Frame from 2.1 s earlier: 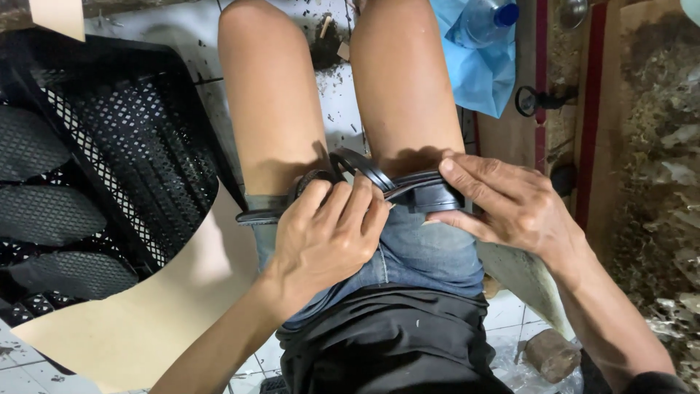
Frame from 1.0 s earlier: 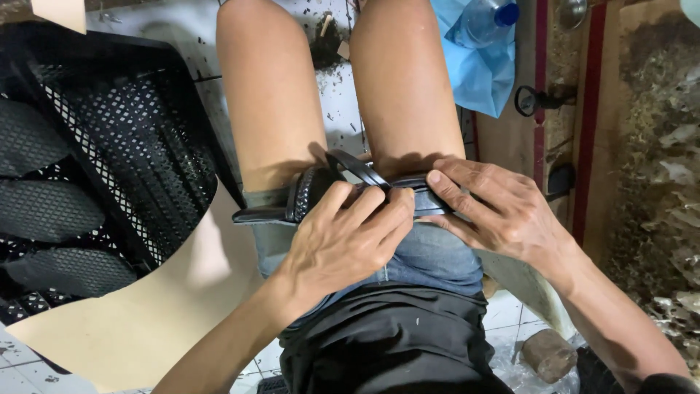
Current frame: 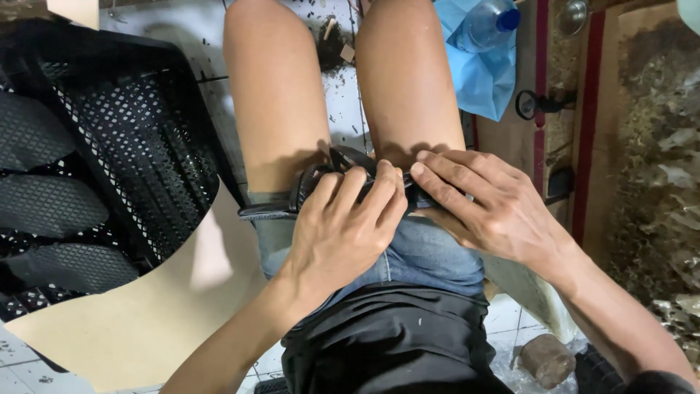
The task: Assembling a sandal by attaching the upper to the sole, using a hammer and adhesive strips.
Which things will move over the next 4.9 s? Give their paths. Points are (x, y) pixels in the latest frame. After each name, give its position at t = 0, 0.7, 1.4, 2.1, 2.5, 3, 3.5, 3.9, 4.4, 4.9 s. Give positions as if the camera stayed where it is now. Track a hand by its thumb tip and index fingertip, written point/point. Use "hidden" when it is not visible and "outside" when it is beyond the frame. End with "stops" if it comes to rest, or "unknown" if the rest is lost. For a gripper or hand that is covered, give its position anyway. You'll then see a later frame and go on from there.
black strappy heeled sandal: (352, 192) (352, 184) (355, 178) (358, 175) (361, 179) (362, 173) (369, 168) (453, 147) (480, 170) (496, 171)
left hand: (386, 190)/(394, 176) (357, 187)/(367, 179) (358, 190)/(370, 172) (355, 195)/(366, 186) (365, 210)/(350, 172) (370, 194)/(353, 178) (360, 179)/(373, 170) (447, 281)/(387, 228) (453, 283)/(392, 241) (456, 294)/(406, 243)
right hand: (418, 210)/(418, 168) (402, 211)/(406, 166) (383, 205)/(397, 166) (377, 192)/(394, 174) (377, 189)/(393, 170) (376, 188)/(392, 169) (387, 186)/(403, 167) (450, 182)/(423, 165) (464, 200)/(417, 193) (475, 207)/(433, 202)

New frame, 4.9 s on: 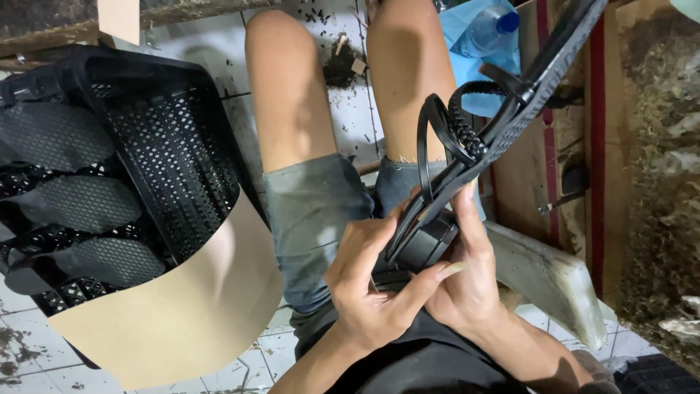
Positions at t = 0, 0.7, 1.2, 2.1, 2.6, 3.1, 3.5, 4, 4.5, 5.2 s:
black strappy heeled sandal: (479, 148) (485, 161) (490, 166) (397, 167) (416, 207) (407, 220) (426, 237) (614, 194) outside outside
left hand: (447, 263)/(398, 216) (431, 262)/(407, 218) (447, 272)/(410, 226) (376, 216)/(361, 225) (400, 238)/(372, 250) (404, 232)/(364, 251) (427, 274)/(421, 137) (642, 216)/(652, 97) outside outside
right hand: (465, 185)/(426, 183) (467, 202)/(439, 186) (463, 209)/(433, 203) (407, 244)/(420, 227) (426, 222)/(426, 220) (420, 219)/(414, 205) (436, 237)/(426, 233) outside outside outside

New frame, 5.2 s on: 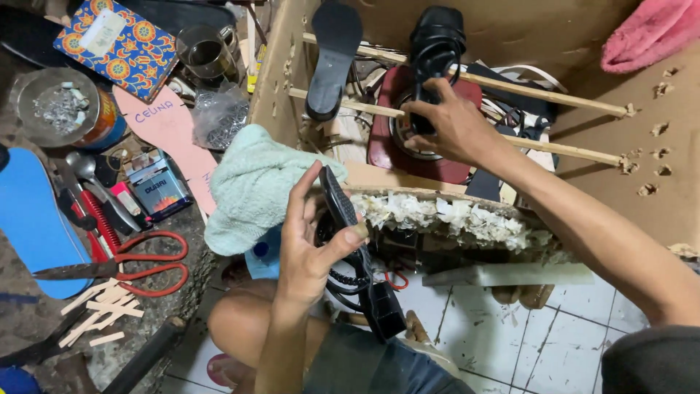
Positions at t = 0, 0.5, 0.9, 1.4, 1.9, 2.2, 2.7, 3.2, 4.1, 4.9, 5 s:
black strappy heeled sandal: (352, 252) (353, 257) (353, 260) (352, 267) (309, 359) outside outside outside outside outside outside
black strappy heeled sandal: (434, 68) (489, 87) (491, 84) (491, 84) (491, 84) hidden hidden hidden hidden hidden hidden
black sandal sole: (332, 58) (332, 58) (332, 58) (356, 63) (376, 76) (376, 76) hidden hidden hidden hidden hidden
cobbler's hammer with dark handle: (133, 370) (133, 370) (133, 370) (133, 370) (133, 370) (133, 370) (119, 388) outside outside outside outside
left hand: (358, 231)/(317, 165) (361, 233)/(319, 163) (361, 236)/(322, 164) (360, 245)/(320, 173) (299, 331)/(259, 263) outside outside outside outside outside outside
right hand: (409, 146)/(406, 107) (457, 160)/(454, 119) (397, 133)/(400, 92) (352, 126)/(346, 89) (320, 194)/(316, 178) outside outside outside outside outside outside

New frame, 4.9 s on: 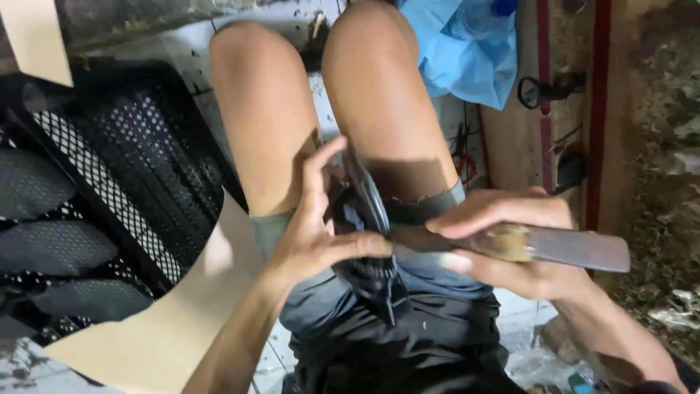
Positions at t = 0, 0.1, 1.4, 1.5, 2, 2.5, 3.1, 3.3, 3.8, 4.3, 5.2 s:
black strappy heeled sandal: (370, 235) (368, 244) outside outside outside (367, 239) (362, 219) (356, 212) (355, 206) (352, 219) (357, 222)
cobbler's hammer with dark handle: (509, 243) (512, 261) outside outside outside (457, 355) (542, 365) (521, 342) (492, 264) (503, 305) (470, 259)
left hand: (384, 242)/(356, 150) (385, 254)/(363, 165) outside outside outside (411, 334)/(383, 271) (417, 326)/(374, 246) (406, 314)/(379, 246) (398, 298)/(385, 248) (389, 274)/(371, 222) (395, 289)/(407, 253)
right hand: (439, 261)/(440, 232) (450, 273)/(452, 248) outside outside outside/(526, 388) (411, 350)/(432, 322) (480, 360)/(481, 341) (468, 339)/(471, 320) (453, 276)/(447, 268) (465, 315)/(457, 291) (434, 289)/(427, 270)

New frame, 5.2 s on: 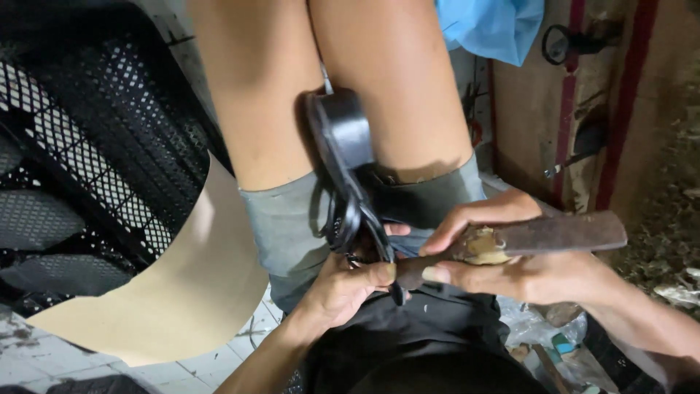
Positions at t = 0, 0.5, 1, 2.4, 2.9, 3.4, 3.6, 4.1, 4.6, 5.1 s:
black strappy heeled sandal: (352, 197) (351, 188) (353, 190) (362, 232) (375, 244) (370, 232) (373, 235) (375, 228) (376, 234) (366, 233)
cobbler's hammer with dark handle: (483, 245) (514, 269) (544, 262) (457, 324) (494, 240) (459, 244) (481, 224) (459, 218) (469, 231) (493, 264)
left hand: (393, 273)/(407, 232) (393, 265)/(372, 191) (395, 263)/(374, 193) (375, 254)/(289, 125) (372, 255)/(347, 130) (365, 254)/(356, 131) (353, 236)/(352, 135) (358, 230)/(355, 130) (356, 230)/(356, 128) (347, 213)/(339, 144)
right hand: (440, 279)/(433, 258) (458, 287)/(458, 265) (480, 281)/(475, 250) (409, 322)/(419, 280) (438, 258)/(435, 235) (405, 259)/(401, 232) (429, 241)/(419, 217) (405, 243)/(403, 221) (412, 244)/(409, 219) (440, 266)/(434, 236)

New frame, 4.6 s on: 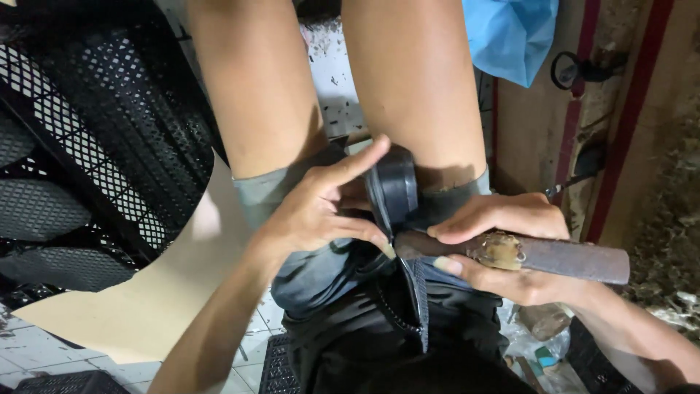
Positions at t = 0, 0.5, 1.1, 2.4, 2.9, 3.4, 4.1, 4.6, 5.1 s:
black strappy heeled sandal: (399, 246) (398, 247) (398, 228) outside outside outside (407, 286) (397, 226) (407, 230)
cobbler's hammer with dark handle: (500, 252) (525, 286) (524, 208) outside outside outside (576, 333) (517, 236) (551, 256)
left hand: (379, 241)/(387, 141) (383, 227)/(375, 158) (375, 152)/(378, 139) outside/(450, 346) outside outside/(434, 373) (345, 134)/(408, 178) (353, 72)/(401, 132) (403, 242)/(377, 124)
right hand: (442, 260)/(441, 236) (472, 285)/(467, 254) (460, 198)/(463, 191) outside outside outside (477, 301)/(480, 280) (449, 219)/(456, 209) (491, 247)/(487, 221)

